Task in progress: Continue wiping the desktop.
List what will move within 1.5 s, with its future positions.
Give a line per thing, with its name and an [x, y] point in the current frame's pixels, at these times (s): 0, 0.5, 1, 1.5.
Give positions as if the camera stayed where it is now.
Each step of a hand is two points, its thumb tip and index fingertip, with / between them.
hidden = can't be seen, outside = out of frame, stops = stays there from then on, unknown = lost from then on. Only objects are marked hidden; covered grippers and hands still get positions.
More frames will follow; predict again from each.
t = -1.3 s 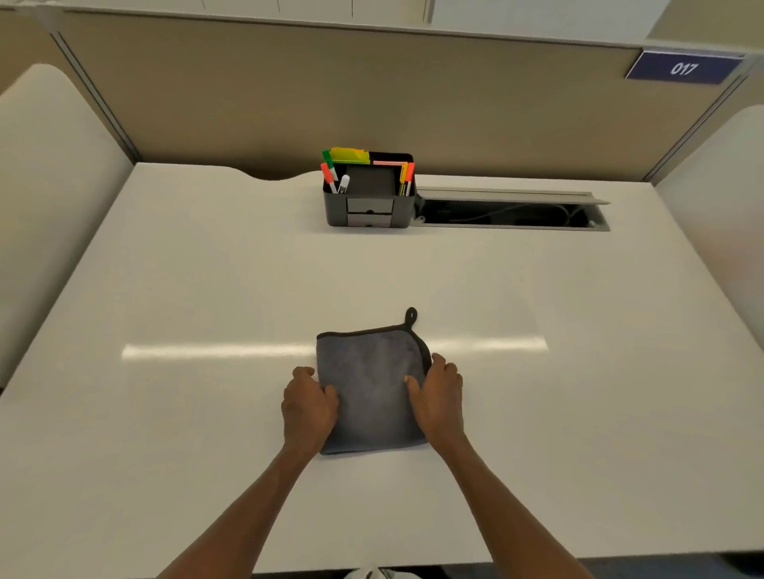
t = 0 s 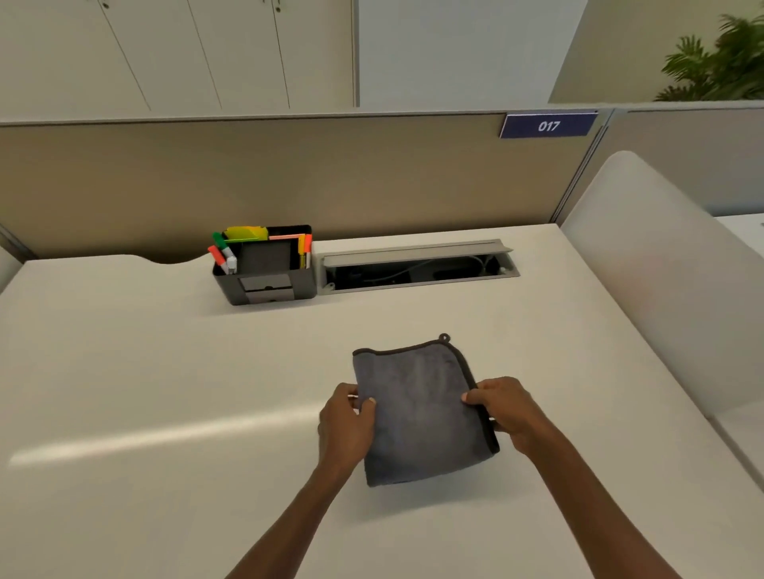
folded gray cloth: [423, 412] [548, 315] [564, 303] [560, 302]
left hand: [368, 397]/[363, 391] [503, 303]/[495, 304] [528, 294]/[515, 281] [541, 306]/[524, 281]
right hand: [464, 401]/[470, 407] [583, 314]/[588, 316] [591, 290]/[602, 274] [556, 304]/[559, 281]

